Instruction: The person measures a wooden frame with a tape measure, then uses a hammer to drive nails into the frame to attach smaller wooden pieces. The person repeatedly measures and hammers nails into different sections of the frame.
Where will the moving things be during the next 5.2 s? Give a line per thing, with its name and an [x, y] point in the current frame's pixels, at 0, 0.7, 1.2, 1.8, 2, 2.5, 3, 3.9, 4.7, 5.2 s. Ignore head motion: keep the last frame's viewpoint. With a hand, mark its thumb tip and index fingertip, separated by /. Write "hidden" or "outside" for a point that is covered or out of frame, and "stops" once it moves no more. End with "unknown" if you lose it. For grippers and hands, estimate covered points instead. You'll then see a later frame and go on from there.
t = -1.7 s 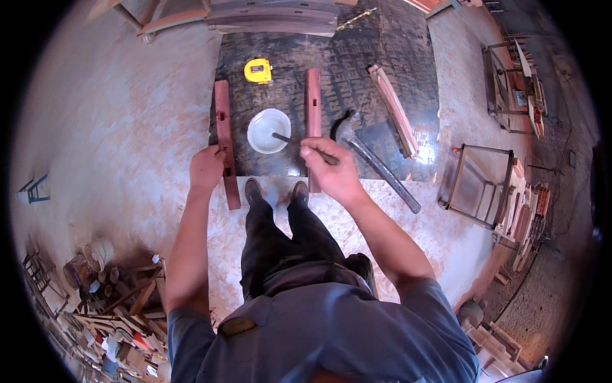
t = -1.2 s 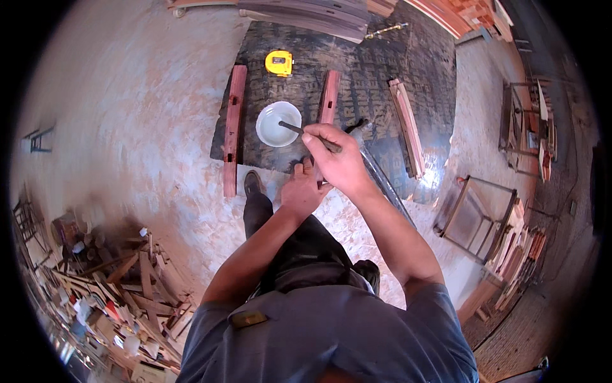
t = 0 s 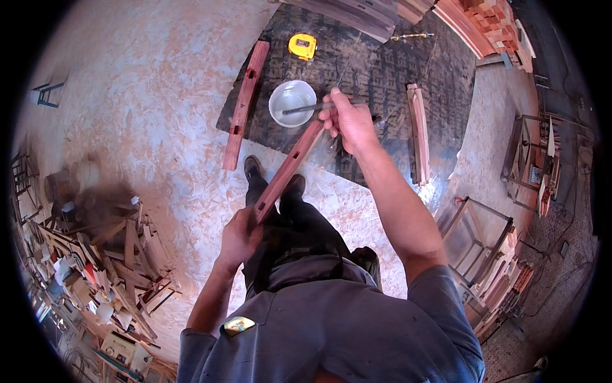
thin dark glue applicator stick: [320, 106] [345, 145] [335, 151] [353, 135] [334, 117] [326, 112] [331, 164] [314, 192] [328, 183] [316, 114]
reddish wooden rail with two mortises: [285, 172] [283, 170] [286, 170] [283, 172] [285, 168] [286, 166] [291, 156] [295, 157] [295, 152] [302, 144]
left hand: [258, 227]/[253, 209] [251, 221]/[248, 200] [255, 223]/[252, 202] [257, 224]/[252, 201] [261, 220]/[254, 197] [262, 214]/[252, 193] [269, 206]/[256, 185] [272, 207]/[260, 185] [270, 204]/[261, 184] [273, 192]/[267, 174]
right hand: [334, 90]/[325, 103] [353, 133]/[347, 142] [334, 146]/[333, 152] [359, 126]/[351, 131] [337, 118]/[334, 115] [334, 102]/[327, 114] [348, 145]/[340, 155] [312, 191]/[310, 186] [335, 178]/[329, 179] [312, 112]/[308, 114]

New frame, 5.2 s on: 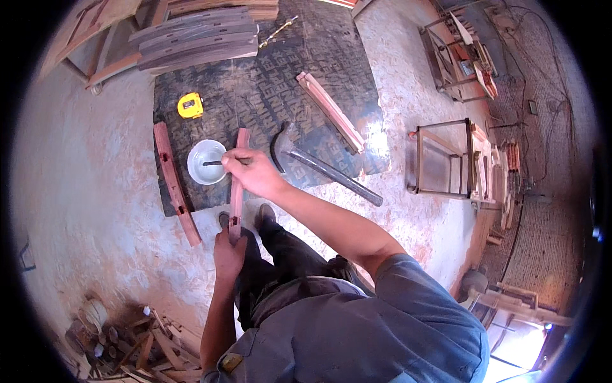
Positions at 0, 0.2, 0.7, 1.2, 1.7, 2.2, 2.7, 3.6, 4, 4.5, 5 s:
reddish wooden rail with two mortises: [237, 187] [235, 187] [249, 250] [256, 299] [243, 269] [244, 257] [246, 252] [246, 252] [246, 252] hidden hidden
pale wooden crosspiece with tenons: [335, 110] [335, 110] [335, 110] [335, 110] [335, 110] [335, 110] [335, 110] [333, 101] [340, 154] [253, 250] [238, 255]
left hand: [242, 238]/[228, 226] [239, 237]/[227, 225] [255, 299]/[243, 288] [279, 313]/[274, 311] [261, 282]/[256, 280] [257, 273]/[253, 273] [274, 296]/[264, 296] [302, 262]/[290, 254] [332, 201]/[317, 190] [254, 252]/[260, 251] [234, 258]/[254, 252]
right hand: [225, 160]/[224, 163] [225, 155]/[225, 158] [270, 132]/[262, 139] [350, 120]/[358, 103] [378, 84]/[378, 80] [394, 75]/[394, 72] [366, 106]/[369, 95] [341, 133]/[338, 122] [341, 189]/[335, 187] [281, 164]/[276, 151] [226, 161]/[222, 159]

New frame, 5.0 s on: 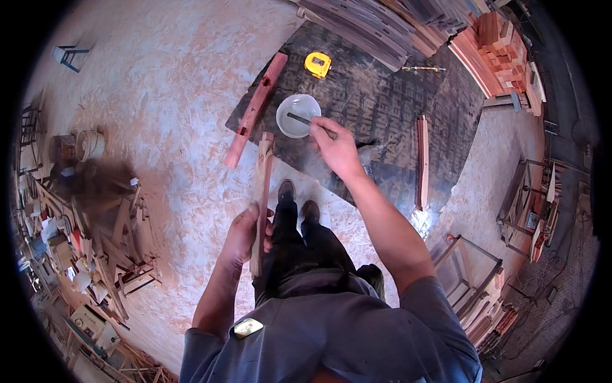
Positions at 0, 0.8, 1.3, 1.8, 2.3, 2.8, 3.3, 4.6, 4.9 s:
thin dark glue applicator stick: [312, 124] [339, 125] [341, 129] [343, 128] [349, 133] [345, 139] [348, 138] [342, 201] [340, 208]
pale wooden crosspiece with tenons: [261, 203] [265, 188] [270, 190] [262, 180] [256, 178] [253, 181] [267, 194] [199, 231] [203, 225]
left hand: [252, 204]/[270, 214] [250, 188]/[274, 204] [258, 192]/[272, 206] [261, 195]/[254, 183] [251, 197]/[246, 177] [248, 201]/[242, 181] [257, 206]/[264, 198] [195, 233]/[187, 217] [194, 226]/[185, 214]
right hand: [315, 128]/[313, 124] [378, 114]/[358, 124] [375, 117]/[358, 127] [373, 118]/[356, 126] [368, 124]/[355, 131] [361, 138]/[351, 139] [376, 133]/[361, 136] [357, 206]/[346, 204] [358, 222]/[348, 218]

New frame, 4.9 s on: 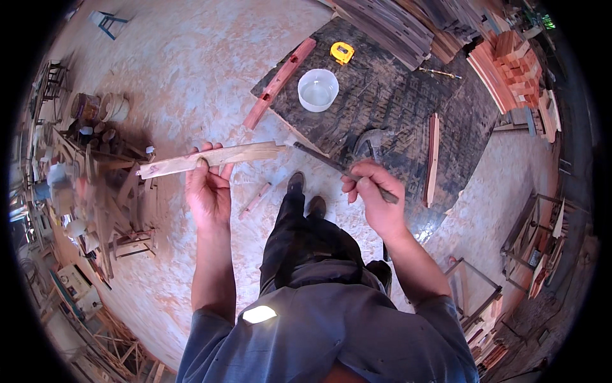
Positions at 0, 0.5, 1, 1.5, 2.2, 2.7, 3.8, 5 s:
thin dark glue applicator stick: [345, 171] [325, 181] [331, 174] [333, 174] [346, 90] [349, 93] [353, 80] hidden
pale wooden crosspiece with tenons: [210, 158] [216, 164] [221, 164] [219, 164] [217, 169] [217, 188] [236, 250] [265, 219]
claw hammer with dark handle: [378, 189] [378, 189] [378, 189] [378, 189] [378, 189] [378, 189] [391, 197] [312, 243]
left hand: [202, 162]/[197, 150] [208, 163]/[211, 159] [210, 161]/[218, 163] [207, 161]/[215, 161] [210, 173]/[209, 162] [210, 194]/[209, 176] [226, 240]/[230, 239] [260, 213]/[265, 214]
right hand: [360, 179]/[351, 172] [329, 200]/[326, 187] [334, 191]/[331, 179] [339, 183]/[333, 172] [349, 84]/[345, 89] [370, 93]/[367, 99] [392, 203]/[400, 195] [315, 250]/[325, 246]

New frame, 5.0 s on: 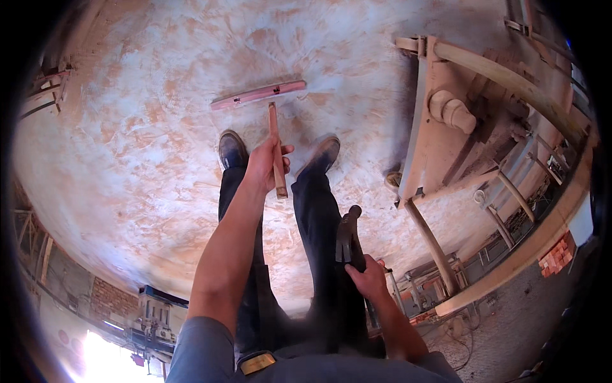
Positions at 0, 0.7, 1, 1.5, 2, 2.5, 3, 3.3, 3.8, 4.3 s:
pale wooden crosspiece with tenons: [277, 150] [282, 136] [282, 137] [283, 131] [283, 122] stops
claw hammer with dark handle: [355, 259] [361, 241] [362, 239] [360, 230] [332, 199] [322, 201] [321, 187] [327, 201] [321, 190] [321, 181]
left hand: [273, 135]/[281, 142] [280, 124]/[287, 128] [279, 125]/[287, 129] [280, 115]/[287, 122] [278, 106]/[286, 112] stops
right hand: [347, 266]/[356, 260] [354, 258]/[361, 252] [357, 258]/[361, 250] [354, 249]/[363, 240] [331, 216]/[337, 199] [317, 211]/[325, 197] [317, 205]/[326, 192] [319, 211]/[327, 196] [316, 205]/[326, 193] [315, 199]/[326, 188]

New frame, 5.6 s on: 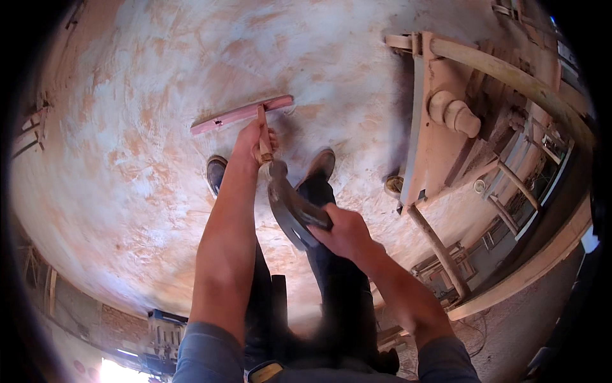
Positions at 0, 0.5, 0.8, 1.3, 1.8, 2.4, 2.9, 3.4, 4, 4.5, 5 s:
pale wooden crosspiece with tenons: [264, 134] [284, 144] [310, 159] [319, 178] [500, 345] [500, 345] [500, 345] [500, 345] [500, 345] [500, 345] hidden
reddish wooden crosspiece with tenons: hidden hidden [519, 274] [519, 274] [517, 266] [554, 331] hidden hidden hidden hidden hidden
claw hammer with dark handle: [316, 217] [384, 315] [439, 346] [497, 320] [512, 329] [512, 329] [512, 329] [512, 329] [512, 329] hidden hidden
left hand: [261, 120]/[268, 126] [240, 122]/[258, 133] [240, 114]/[250, 126] [211, 121]/[215, 130] [167, 267]/[161, 251] [518, 345]/[531, 323] outside outside outside outside outside
right hand: [309, 233]/[323, 222] [352, 313]/[365, 301] [400, 335]/[414, 326] [489, 294]/[485, 295] [494, 278]/[493, 280] [489, 348]/[491, 335] [580, 236]/[579, 232] [586, 244]/[583, 236] unknown

